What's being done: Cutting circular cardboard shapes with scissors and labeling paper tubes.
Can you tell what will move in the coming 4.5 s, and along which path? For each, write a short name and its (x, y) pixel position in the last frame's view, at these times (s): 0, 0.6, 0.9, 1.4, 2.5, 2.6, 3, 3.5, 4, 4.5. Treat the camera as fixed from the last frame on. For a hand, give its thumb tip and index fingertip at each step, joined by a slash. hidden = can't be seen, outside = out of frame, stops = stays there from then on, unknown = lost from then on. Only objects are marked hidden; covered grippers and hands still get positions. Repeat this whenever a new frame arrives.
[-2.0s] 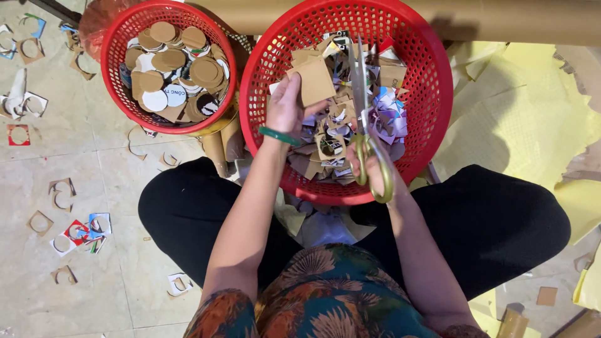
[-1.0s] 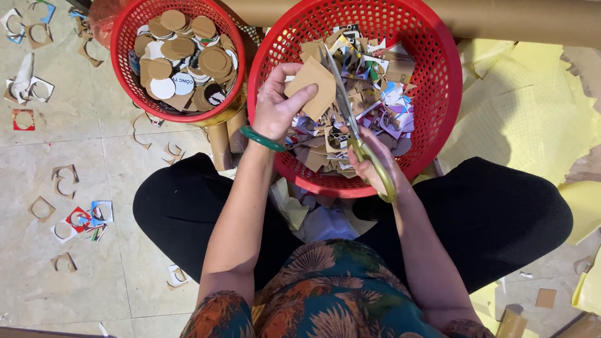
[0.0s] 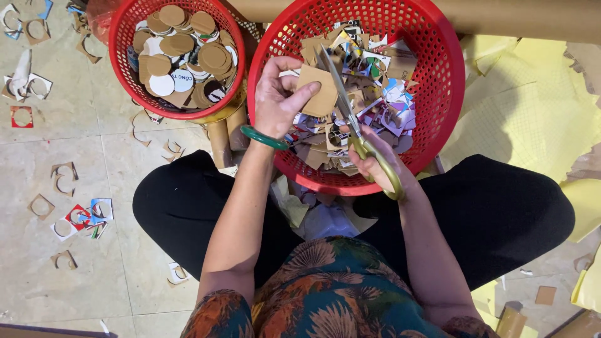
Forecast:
gold-handled scissors: (353, 123) (350, 124) (346, 126) (347, 122) (358, 122) (357, 122) (356, 122) (356, 127) (374, 115) (366, 120)
brown cardboard piece: (316, 92) (315, 92) (305, 89) (316, 88) (327, 95) (325, 95) (327, 100) (317, 93) (204, 20) (190, 12)
left hand: (316, 87)/(303, 64) (316, 81)/(309, 75) (305, 72)/(301, 69) (325, 94)/(322, 81) (327, 103)/(324, 83) (325, 104)/(322, 84) (323, 103)/(323, 84) (312, 89)/(309, 77) (241, 63)/(231, 53) (308, 109)/(306, 90)
right hand: (357, 151)/(343, 130) (359, 146)/(343, 131) (352, 162)/(336, 134) (363, 161)/(343, 121) (380, 160)/(345, 126) (379, 161)/(345, 131) (377, 159)/(348, 126) (365, 149)/(347, 137) (380, 136)/(361, 122) (368, 137)/(354, 127)

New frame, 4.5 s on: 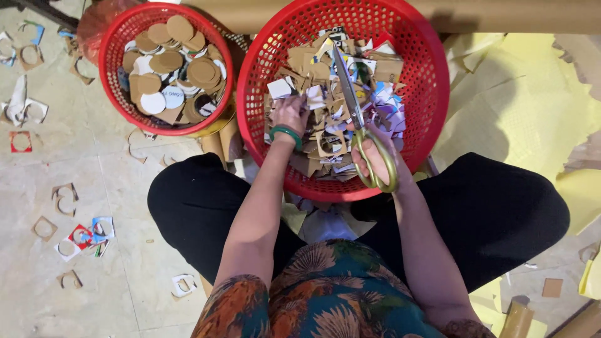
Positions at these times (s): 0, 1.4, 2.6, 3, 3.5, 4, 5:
gold-handled scissors: (359, 122) (350, 114) (344, 123) (346, 121) stops
brown cardboard piece: hidden (317, 88) (304, 75) (317, 89) (324, 92) (316, 88) (322, 90)
left hand: (304, 114)/(302, 96) (316, 90)/(317, 78) (303, 81)/(291, 58) (317, 91)/(311, 65) (318, 88)/(310, 75) (310, 80)/(304, 72) (328, 94)/(325, 83)
right hand: (361, 138)/(347, 129) (357, 147)/(346, 120) (355, 153)/(340, 137) (359, 154)/(348, 119) (362, 153)/(347, 117) (352, 146)/(343, 130) (363, 153)/(345, 121)

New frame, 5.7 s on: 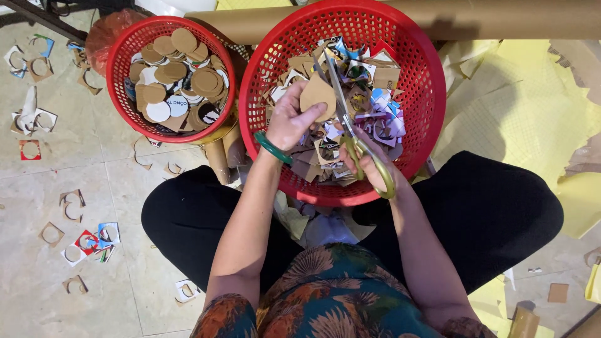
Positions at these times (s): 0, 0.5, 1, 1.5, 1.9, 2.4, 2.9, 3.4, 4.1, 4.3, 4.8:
gold-handled scissors: (347, 123) (346, 126) (348, 125) (349, 132) (355, 132) (371, 117) (374, 116) (380, 116) (384, 118) stops
brown cardboard piece: (317, 99) (321, 102) (321, 104) (311, 102) (309, 102) (177, 45) stops
bunch of cardboard scraps: hidden hidden hidden hidden hidden hidden hidden (302, 105) (292, 88) (293, 105) hidden
left hand: (323, 106)/(319, 88) (320, 107)/(316, 88) (317, 103)/(313, 89) (307, 94)/(300, 91) (300, 93)/(297, 92) (296, 131)/(295, 113) (295, 141)/(290, 125) (292, 110)/(289, 109) (282, 98)/(281, 95) (286, 108)/(278, 101) (340, 143)/(341, 127)
right hand: (369, 161)/(339, 126) (366, 159)/(344, 128) (366, 157)/(343, 132) (358, 158)/(342, 140) (362, 151)/(348, 141) (378, 130)/(361, 127) (382, 127)/(362, 124) (388, 127)/(368, 124) (390, 133)/(371, 125) stops

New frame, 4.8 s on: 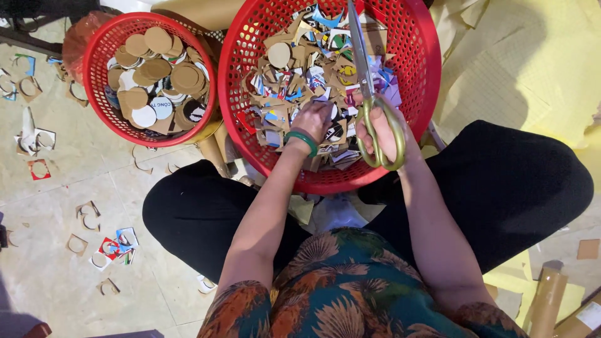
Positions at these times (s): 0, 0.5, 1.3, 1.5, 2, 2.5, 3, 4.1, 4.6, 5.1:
gold-handled scissors: (367, 91) (363, 98) (364, 97) (368, 93) (363, 87) (368, 89) (328, 109) (327, 111) stops
light tan cardboard piece: hidden hidden hidden hidden hidden (303, 91) (290, 80) (286, 83) (291, 84) (279, 77)
cream cardboard disc: (279, 54) (279, 54) (273, 59) (273, 59) (134, 86) stops
brown cardboard disc: hidden (291, 85) (235, 76) (220, 74) (179, 68) stops
left hand: (329, 124)/(329, 108) (283, 81)/(280, 75) (282, 61)/(261, 58) (269, 50)/(261, 51) (318, 126)/(310, 111) (305, 96)/(305, 95) (291, 85)/(286, 79) (285, 89)/(270, 62) (289, 90)/(276, 61) (275, 82)/(267, 59)
right hand: (372, 106)/(356, 100) (369, 115)/(356, 106) (366, 117)/(355, 105) (372, 112)/(357, 103) (369, 102)/(353, 95) (371, 105)/(356, 98) (339, 151)/(333, 106) (347, 148)/(333, 108) (332, 146)/(323, 116) (332, 147)/(322, 121)

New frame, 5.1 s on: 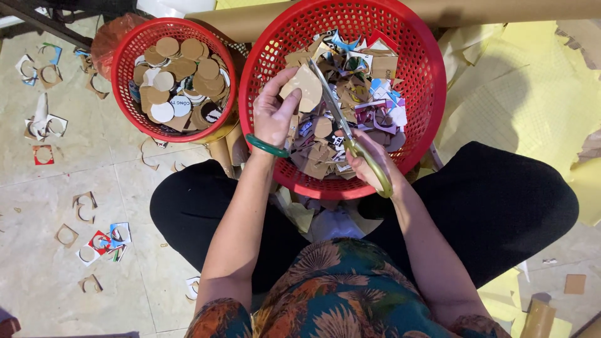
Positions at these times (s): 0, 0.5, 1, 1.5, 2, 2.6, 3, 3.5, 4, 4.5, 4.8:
gold-handled scissors: (345, 130) (344, 128) (341, 129) (347, 128) (351, 125) (351, 124) (347, 132) (355, 126) (372, 113) (386, 110) (387, 107)
light tan cardboard piece: (303, 89) (313, 101) (305, 90) (310, 89) (320, 95) (318, 98) (306, 100) (290, 93) (201, 49) stops
brown cardboard disc: (322, 128) (322, 128) (322, 128) (322, 128) (322, 128) (322, 128) (322, 128) (322, 128) (310, 108) (297, 88) (212, 68)
left hand: (299, 94)/(294, 72) (308, 98)/(305, 82) (309, 97)/(299, 85) (310, 100)/(302, 84) (316, 102)/(307, 79) (310, 99)/(305, 86) (297, 93)/(292, 87) (285, 90)/(284, 84) (322, 125)/(331, 108) (287, 89)/(288, 92) (318, 106)/(317, 100)
right hand: (347, 159)/(338, 134) (355, 160)/(345, 127) (347, 165)/(336, 131) (358, 150)/(338, 131) (359, 154)/(341, 129) (367, 153)/(341, 130) (351, 156)/(342, 138) (360, 146)/(347, 136) (377, 128)/(361, 120) (392, 122)/(374, 117) (392, 119)/(375, 112)

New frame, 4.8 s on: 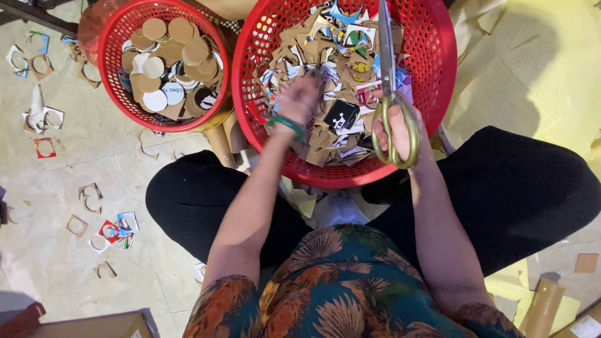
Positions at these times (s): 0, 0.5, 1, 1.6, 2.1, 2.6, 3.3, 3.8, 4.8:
gold-handled scissors: (388, 88) (394, 89) (410, 82) (456, 70) (449, 69) (431, 73) (340, 101) (335, 99) (344, 102)
tan cardboard square: hidden (330, 116) (299, 80) (332, 82) (281, 74) (235, 66) (301, 66) (308, 74) (308, 73)
green and brown cardboard disc: hidden hidden (378, 121) (378, 121) (299, 73) (228, 29) (165, 28) stops
left hand: (316, 89)/(315, 83) (321, 116)/(317, 114) (301, 79)/(285, 80) (333, 87)/(327, 65) (359, 106)/(360, 108) (228, 46)/(237, 49) (302, 72)/(298, 62) (310, 80)/(309, 73) (311, 81)/(306, 65)
right hand: (393, 102)/(376, 95) (397, 103)/(381, 97) (413, 94)/(394, 87) (458, 102)/(444, 59) (453, 103)/(440, 60) (434, 84)/(421, 66) (353, 144)/(341, 98) (338, 146)/(339, 98) (359, 141)/(341, 104)

